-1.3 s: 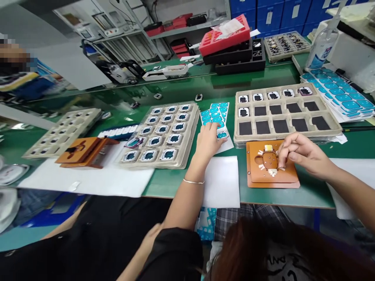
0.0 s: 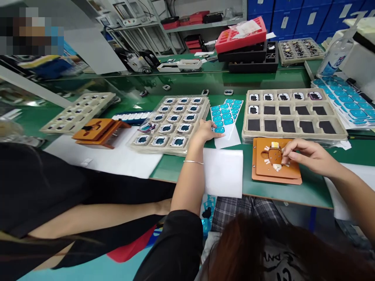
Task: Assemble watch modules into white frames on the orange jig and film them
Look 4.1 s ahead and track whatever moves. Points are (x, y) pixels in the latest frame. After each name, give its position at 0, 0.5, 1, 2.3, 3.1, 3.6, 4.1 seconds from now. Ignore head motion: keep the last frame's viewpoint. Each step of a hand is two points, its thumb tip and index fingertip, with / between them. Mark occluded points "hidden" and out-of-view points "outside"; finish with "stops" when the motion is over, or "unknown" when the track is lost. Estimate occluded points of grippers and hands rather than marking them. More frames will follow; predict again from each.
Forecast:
white plastic frame: (254, 110) (254, 110) (254, 108) (292, 142) (290, 148) (288, 149) (277, 151)
left hand: (225, 139)/(215, 129) (227, 138)/(217, 126) (226, 137)/(217, 128) (267, 156)/(279, 156) (271, 180)/(278, 160) (273, 180)/(278, 163) (273, 168)/(275, 145)
right hand: (288, 154)/(286, 159) (260, 126)/(254, 120) (251, 116)/(251, 112) (293, 154)/(290, 152) (286, 161)/(288, 158) (293, 159)/(288, 154) (281, 162)/(279, 157)

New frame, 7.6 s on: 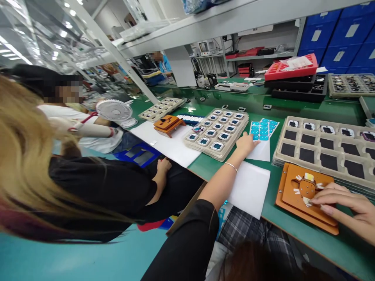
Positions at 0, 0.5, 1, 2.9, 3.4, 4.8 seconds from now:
teal watch module: hidden hidden hidden (310, 174) (310, 187) hidden
left hand: (260, 141)/(253, 138) (262, 144)/(256, 136) (260, 143)/(255, 140) (305, 168)/(309, 171) (303, 178)/(308, 183) (299, 207)/(312, 199)

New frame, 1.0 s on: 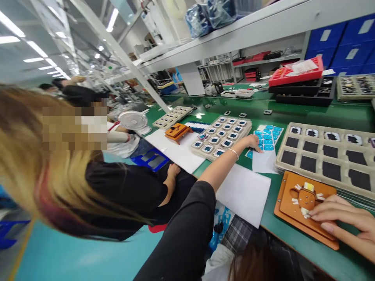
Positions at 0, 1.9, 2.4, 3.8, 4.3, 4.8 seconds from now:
teal watch module: hidden (310, 184) (310, 197) hidden hidden (303, 196)
white plastic frame: (373, 143) hidden outside hidden hidden (315, 199)
left hand: (262, 149)/(258, 146) (304, 178)/(309, 181) (302, 188)/(308, 193) (297, 219)/(312, 210) (298, 221)/(309, 211) (302, 226)/(305, 206)
right hand: (320, 227)/(311, 223) outside (372, 148)/outside unknown

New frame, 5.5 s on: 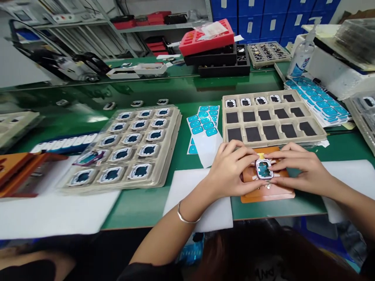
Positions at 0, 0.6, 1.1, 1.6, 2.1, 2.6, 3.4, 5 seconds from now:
teal watch module: (264, 169) (265, 168) (269, 171) (254, 163) (207, 130) (175, 104) stops
white plastic frame: (264, 169) (264, 168) (268, 171) (254, 163) (205, 127) (175, 104) stops
left hand: (267, 183)/(260, 160) (265, 181)/(260, 161) (273, 192)/(271, 158) (259, 174)/(251, 154) (212, 139)/(207, 132) (214, 142)/(203, 127) (210, 121)/(195, 110) (260, 164)/(267, 165)
right hand: (271, 177)/(269, 173) (271, 177)/(267, 173) (269, 181)/(272, 169) (277, 192)/(269, 195) unknown

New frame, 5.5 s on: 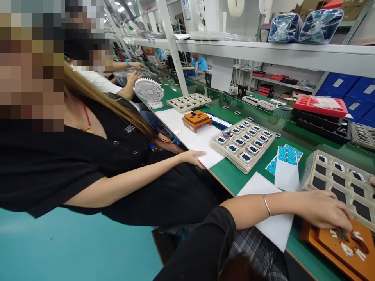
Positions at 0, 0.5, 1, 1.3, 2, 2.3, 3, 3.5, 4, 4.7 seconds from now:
teal watch module: hidden hidden (308, 231) (308, 231) (302, 230) (301, 233) (306, 233) (307, 233) (307, 234) (318, 243)
white plastic frame: hidden (366, 238) (354, 235) (352, 235) (347, 233) (345, 236) (342, 236) (319, 232) (316, 233) (325, 242)
left hand: (343, 226)/(347, 234) (338, 224)/(345, 235) (336, 224)/(343, 234) (336, 227)/(341, 236) (346, 229)/(349, 236) (341, 227)/(351, 233) (345, 245)/(342, 237) (349, 241)/(347, 220) (342, 244)/(340, 223) (368, 262)/(371, 231)

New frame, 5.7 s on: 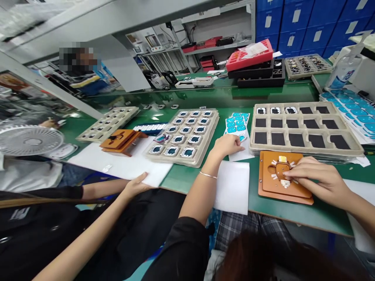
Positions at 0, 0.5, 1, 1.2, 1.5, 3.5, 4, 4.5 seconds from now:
teal watch module: (252, 118) (238, 94) (238, 94) (238, 94) hidden hidden hidden hidden
white plastic frame: (252, 118) (238, 94) (238, 94) (238, 94) hidden hidden hidden hidden
left hand: (242, 149)/(239, 143) (242, 141)/(236, 134) (239, 113)/(236, 111) (241, 103)/(239, 100) (236, 102)/(232, 101) (286, 169)/(297, 175) (286, 167)/(296, 162) (280, 168)/(287, 169)
right hand: (297, 175)/(284, 177) (296, 176)/(284, 178) (291, 189)/(279, 185) unknown

